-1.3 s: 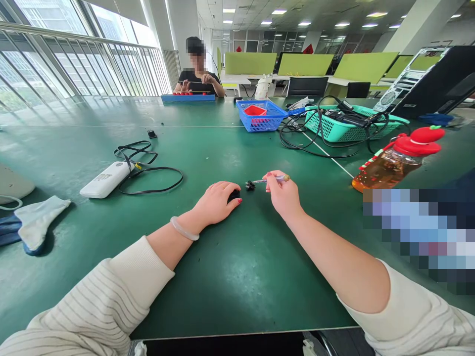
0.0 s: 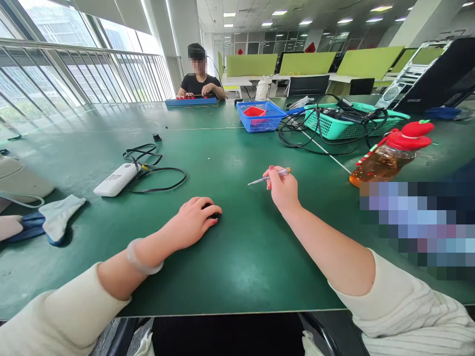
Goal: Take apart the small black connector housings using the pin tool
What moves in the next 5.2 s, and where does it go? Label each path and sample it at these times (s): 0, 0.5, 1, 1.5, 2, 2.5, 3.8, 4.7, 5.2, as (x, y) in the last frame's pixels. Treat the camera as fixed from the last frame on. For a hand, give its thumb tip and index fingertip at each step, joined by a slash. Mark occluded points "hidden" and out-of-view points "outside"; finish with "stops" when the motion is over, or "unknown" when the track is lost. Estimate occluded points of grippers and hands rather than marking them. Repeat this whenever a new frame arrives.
silver pin tool: (270, 177) (270, 178) (267, 180) (266, 180) (266, 180) (266, 181) (265, 180) (260, 176) (260, 194)
black connector housing: (212, 212) (133, 218) (127, 215) (126, 217) (125, 218) (121, 222) (127, 218) (233, 194) (235, 188)
left hand: (218, 218)/(222, 215) (141, 219)/(144, 210) (123, 207)/(124, 198) (119, 212)/(126, 207) (117, 215)/(124, 208) (121, 224)/(121, 206) (131, 220)/(136, 206) (236, 196)/(240, 191) (238, 193)/(238, 181)
right hand: (269, 165)/(265, 180) (267, 166)/(264, 181) (264, 168)/(262, 182) (263, 168)/(261, 183) (262, 169)/(260, 183) (262, 168)/(260, 184) (261, 169)/(260, 184) (254, 178)/(249, 176) (248, 189)/(252, 198)

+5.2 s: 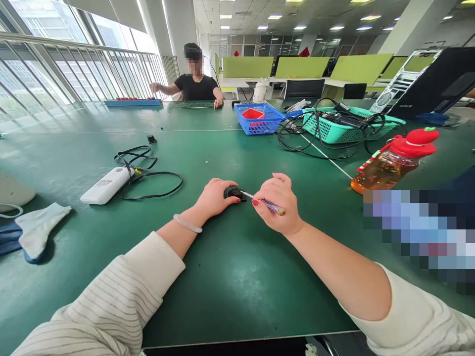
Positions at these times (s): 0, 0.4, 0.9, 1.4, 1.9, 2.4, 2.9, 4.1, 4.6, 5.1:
silver pin tool: (264, 203) (256, 208) (255, 209) (254, 213) (256, 214) (254, 214) (255, 210) (261, 194) (262, 188) (268, 184)
right hand: (252, 198)/(255, 207) (246, 206)/(247, 213) (244, 206)/(248, 213) (240, 211)/(248, 216) (243, 207)/(251, 215) (241, 210)/(252, 217) (242, 207)/(250, 214) (247, 192)/(250, 198) (252, 187)/(252, 190) (259, 177)/(259, 182)

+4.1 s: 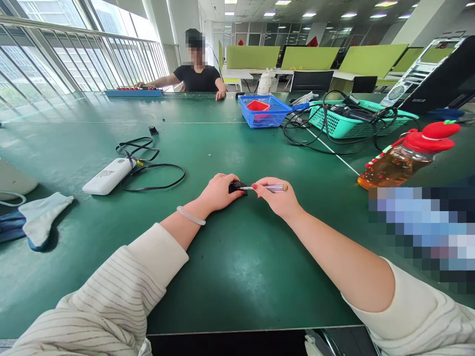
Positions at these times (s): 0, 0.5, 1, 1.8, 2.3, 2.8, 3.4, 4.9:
silver pin tool: (266, 188) (267, 182) (273, 178) (269, 182) (267, 183) (268, 183) (269, 185) (282, 175)
left hand: (243, 192)/(240, 186) (243, 193)/(240, 185) (243, 193)/(241, 184) (244, 194)/(243, 185) (243, 197)/(246, 183) (242, 197)/(247, 183) (243, 198)/(247, 183) (232, 180)/(237, 165)
right hand: (252, 185)/(254, 192) (256, 180)/(257, 184) (264, 170)/(264, 176) (259, 178)/(260, 186) (256, 181)/(257, 188) (259, 182)/(258, 187) (257, 182)/(258, 191) (269, 170)/(268, 171)

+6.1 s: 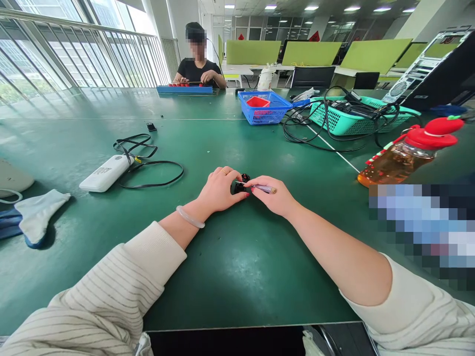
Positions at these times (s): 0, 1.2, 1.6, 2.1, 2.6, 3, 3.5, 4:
silver pin tool: (258, 187) (277, 177) (283, 173) (279, 174) (278, 175) (277, 176) stops
black connector housing: (241, 188) (240, 187) (242, 197) (161, 218) (114, 227) stops
left hand: (246, 193)/(241, 183) (246, 192)/(247, 172) (250, 201)/(249, 197) (172, 218)/(178, 212) (102, 208)/(90, 210) (111, 216)/(110, 207) (119, 223)/(116, 214) (94, 208)/(110, 208)
right hand: (253, 188)/(244, 188) (276, 174)/(269, 176) (283, 170)/(276, 172) (278, 171)/(270, 174) (276, 172)/(269, 174) (276, 173)/(268, 175) stops

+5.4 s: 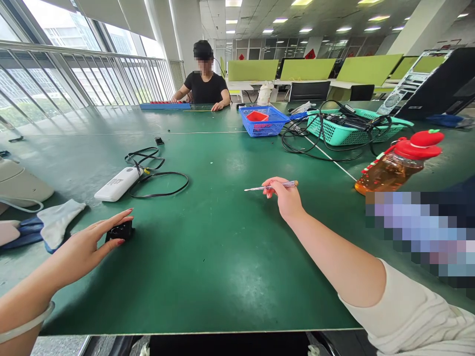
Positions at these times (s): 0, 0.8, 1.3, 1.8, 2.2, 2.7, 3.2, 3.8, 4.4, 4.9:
silver pin tool: (272, 186) (272, 187) (269, 186) (274, 185) (262, 206) (256, 211) (257, 209) (259, 206) (263, 196) (267, 185)
black connector housing: (121, 231) (124, 233) (198, 213) (242, 195) stops
left hand: (124, 237)/(130, 210) (129, 239)/(137, 217) (198, 220)/(199, 209) (244, 200)/(244, 190) stops
right hand: (270, 183)/(263, 187) (268, 182)/(262, 187) (262, 179)/(257, 186) (275, 175)/(266, 185) (258, 201)/(256, 209) (248, 207)/(249, 213) (246, 204)/(251, 212) (249, 201)/(252, 209) (255, 192)/(258, 202) (262, 183)/(258, 186)

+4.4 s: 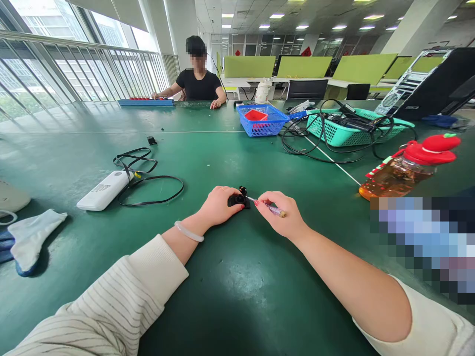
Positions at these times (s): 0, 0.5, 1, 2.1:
silver pin tool: (266, 206) (270, 193) stops
right hand: (257, 202)/(261, 211) (265, 191)/(260, 194) (264, 190)/(260, 197) (263, 192)/(266, 188)

